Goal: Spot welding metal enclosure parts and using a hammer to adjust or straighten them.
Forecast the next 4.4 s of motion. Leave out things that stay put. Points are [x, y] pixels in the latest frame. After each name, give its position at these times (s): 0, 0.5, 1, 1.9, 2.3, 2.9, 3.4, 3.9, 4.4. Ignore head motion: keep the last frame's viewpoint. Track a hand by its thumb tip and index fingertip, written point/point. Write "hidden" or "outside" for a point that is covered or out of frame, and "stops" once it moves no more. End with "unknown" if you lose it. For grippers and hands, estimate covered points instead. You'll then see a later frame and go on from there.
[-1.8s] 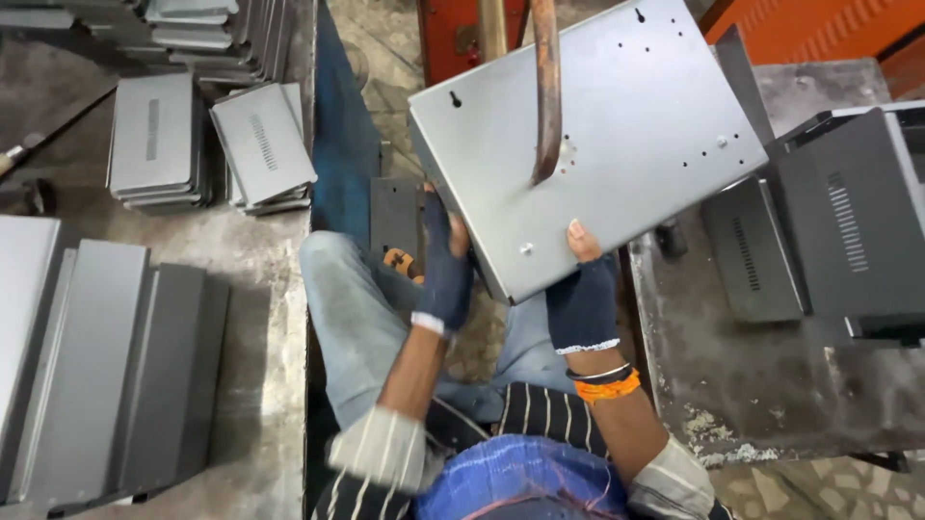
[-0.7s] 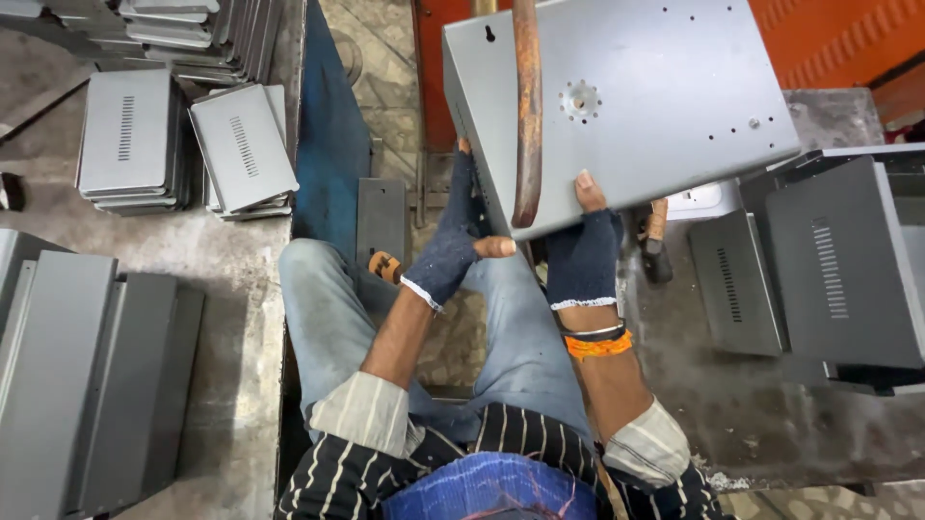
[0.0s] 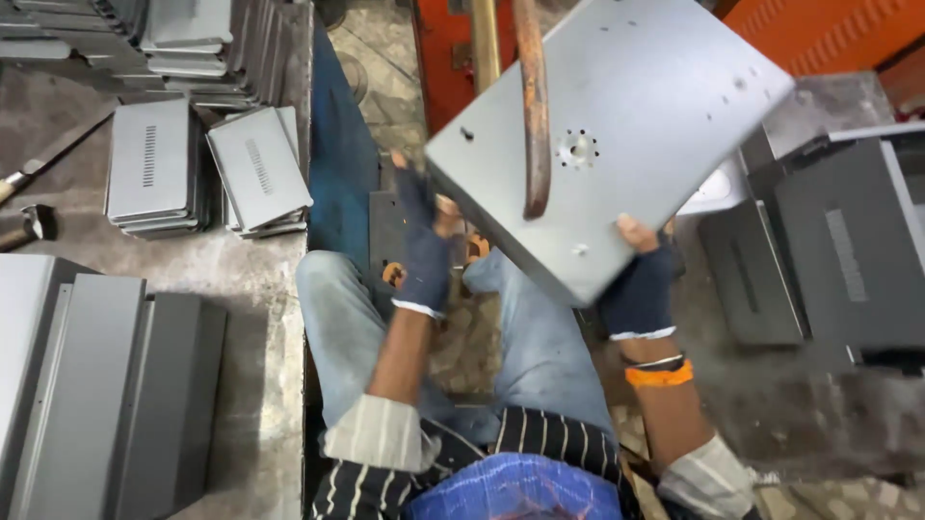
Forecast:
gray metal enclosure with vented end: [607, 142] [592, 154] [595, 132] [609, 118] [603, 119] [552, 111] [505, 106] [511, 121] [550, 259]
left hand: [458, 207]/[408, 166] [470, 218]/[484, 191] [471, 217]/[480, 189] [505, 231]/[498, 191] [502, 237]/[491, 196] [442, 233]/[432, 204] [385, 213]/[399, 221] [411, 220]/[398, 202] [488, 190]/[446, 153]
right hand: [625, 223]/[611, 202] [670, 197]/[635, 179] [683, 173]/[649, 162] [690, 164]/[658, 151] [671, 178]/[647, 175] [619, 164]/[593, 157] [585, 162]/[551, 146] [578, 193]/[575, 175] [564, 202]/[572, 184]

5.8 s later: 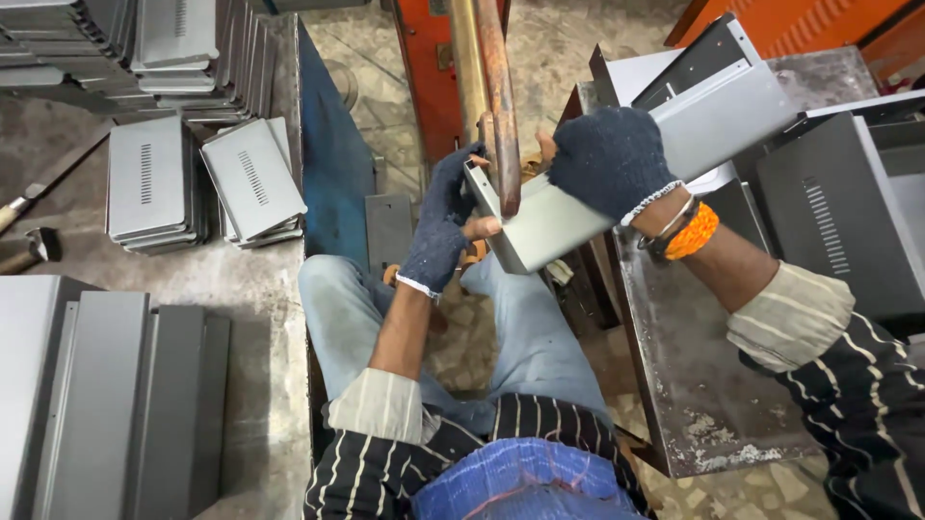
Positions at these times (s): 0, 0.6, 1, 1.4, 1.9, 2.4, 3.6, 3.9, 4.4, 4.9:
gray metal enclosure with vented end: [636, 162] [635, 142] [629, 138] [623, 155] [526, 283] [394, 214] [373, 176] [375, 167] [393, 149] [394, 161]
left hand: [501, 227]/[479, 161] [497, 190]/[481, 130] [493, 190]/[481, 140] [431, 175]/[482, 158] [384, 230]/[418, 220] [475, 178]/[445, 195] [457, 158]/[442, 154] [460, 133]/[444, 132] [479, 119]/[460, 114] [479, 134]/[458, 135]
right hand: [543, 142]/[572, 160] [548, 133]/[570, 135] [538, 123]/[566, 139] [539, 136]/[569, 153] [584, 209]/[602, 258] [550, 256]/[553, 184] [514, 232]/[533, 168] [515, 215]/[525, 153] [557, 152]/[540, 132] [544, 172]/[533, 144]

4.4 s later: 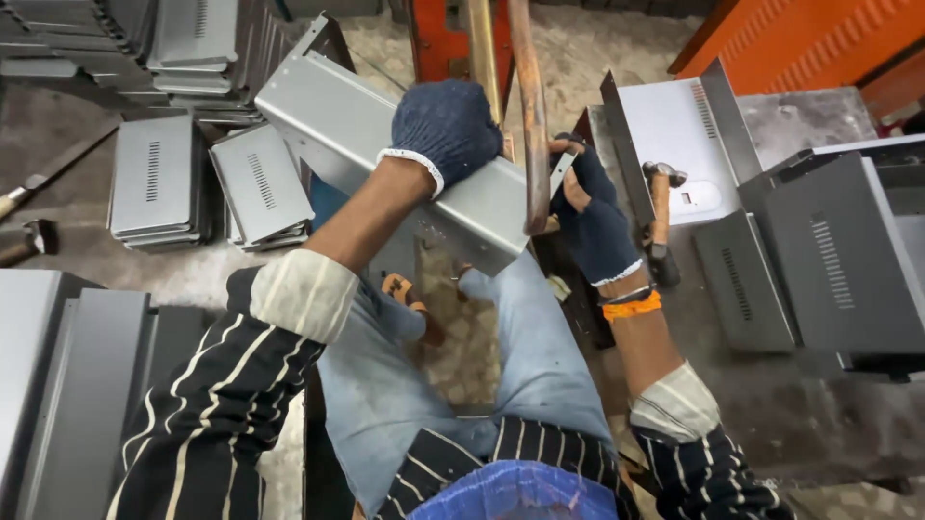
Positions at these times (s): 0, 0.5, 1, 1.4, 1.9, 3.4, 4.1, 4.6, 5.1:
gray metal enclosure with vented end: [405, 159] [405, 171] [396, 255] [403, 288] [427, 299] [476, 311] [837, 342] [923, 296] outside
wooden-handled ball-peen hammer: [661, 220] [661, 220] [663, 193] [686, 199] [667, 389] [662, 191] [663, 218] [665, 248] [665, 248]
left hand: [492, 133]/[472, 128] [491, 149]/[469, 148] [471, 222]/[456, 227] [475, 248]/[457, 260] [483, 241]/[466, 266] [528, 263]/[509, 289] outside [811, 427]/[813, 400] [627, 356]/[676, 328]
right hand: [569, 170]/[552, 149] [555, 189]/[544, 161] [645, 205]/[666, 192] [667, 222]/[679, 231] [647, 358]/[644, 358] [651, 196]/[656, 198] outside unknown

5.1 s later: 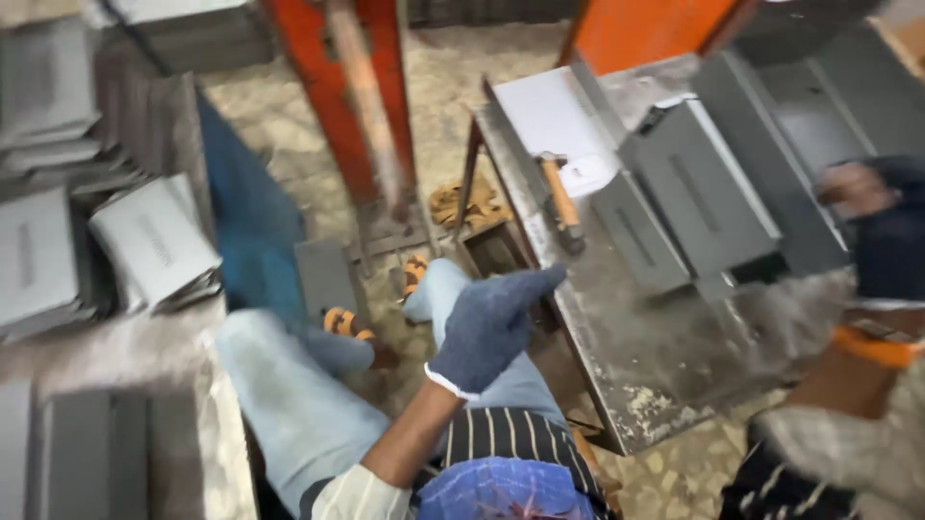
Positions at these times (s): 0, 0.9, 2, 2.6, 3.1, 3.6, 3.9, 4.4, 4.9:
gray metal enclosure with vented end: [802, 152] [691, 106] stops
gray folded metal enclosure body: hidden hidden hidden [610, 153] [391, 190] [422, 148] [424, 151] [415, 153] [400, 173]
small vented metal end panel: [153, 240] [153, 240] [153, 240] [153, 240] [153, 240] [145, 216] [191, 181] [244, 254] [351, 265]
right hand: [752, 244]/[756, 225] [287, 428]/[290, 414] [267, 353]/[220, 246] [558, 246]/[531, 249] [449, 274]/[447, 249] [455, 273]/[460, 260] [447, 275]/[454, 261] [444, 264]/[451, 242] [445, 270]/[446, 248]

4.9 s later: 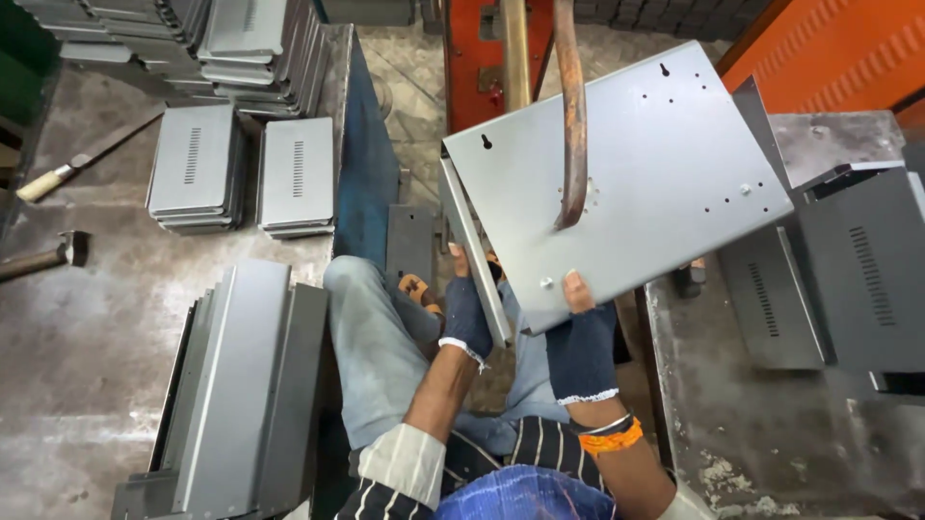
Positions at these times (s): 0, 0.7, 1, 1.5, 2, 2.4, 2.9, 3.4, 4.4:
gray folded metal enclosure body: [614, 185] [616, 172] [615, 134] [620, 112] [622, 113] [630, 129] [623, 142] [634, 131] [633, 140]
small vented metal end panel: [474, 248] [486, 222] [498, 183] [505, 140] [504, 154] [540, 218] [612, 252] stops
left hand: [454, 247]/[492, 263] [539, 301]/[478, 232] [553, 279]/[484, 190] [557, 250]/[489, 165] [558, 253]/[490, 169] [489, 196]/[444, 170] [511, 218]/[524, 183] [521, 218]/[529, 193] [521, 219]/[526, 189]
right hand: [574, 281]/[576, 257] [585, 262]/[581, 244] [587, 215]/[576, 200] [594, 185]/[584, 166] [591, 196]/[575, 174] [630, 214]/[622, 194] [703, 202]/[673, 187] [714, 200]/[684, 193] [708, 214]/[686, 212]

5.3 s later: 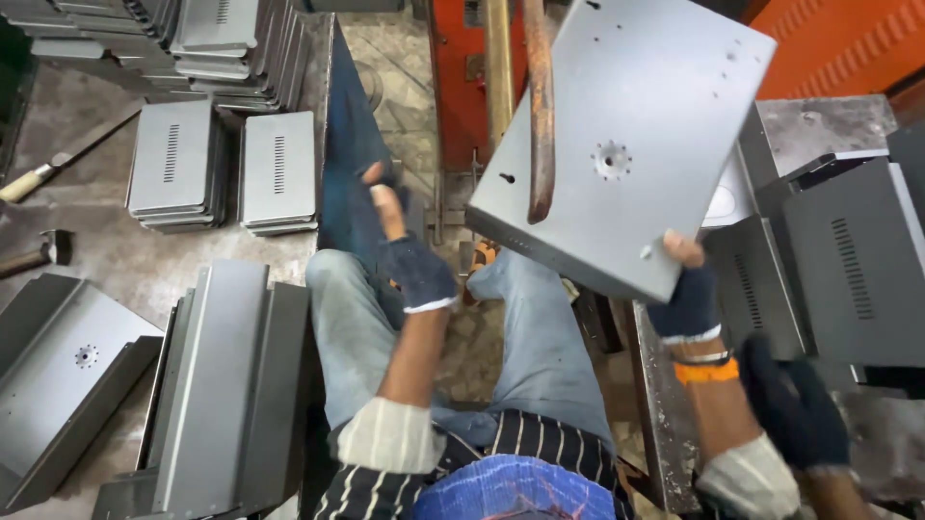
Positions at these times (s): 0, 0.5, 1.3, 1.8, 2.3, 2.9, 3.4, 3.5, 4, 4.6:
gray folded metal enclosure body: [622, 147] [602, 168] [598, 135] [603, 124] [608, 116] [611, 117] [565, 120] [573, 118] [572, 142] [562, 129]
small vented metal end panel: [556, 260] [547, 283] [576, 250] [587, 245] [603, 241] [612, 246] [546, 249] [555, 248] [541, 259] [524, 245]
left hand: [401, 186]/[385, 160] [438, 223]/[439, 190] [480, 211]/[491, 181] [485, 217]/[492, 188] [510, 226]/[501, 185] [519, 245]/[491, 187] [451, 229]/[450, 188] [450, 230]/[446, 193] [444, 224]/[446, 192] [437, 212]/[443, 202]
right hand: [672, 245]/[651, 226] [659, 259]/[643, 224] [680, 200]/[653, 177] [688, 191]/[655, 176] [696, 171]/[662, 150] [695, 182]/[664, 175] [653, 201]/[649, 173] [652, 199]/[646, 177] [644, 209]/[638, 178] [635, 200]/[615, 182]

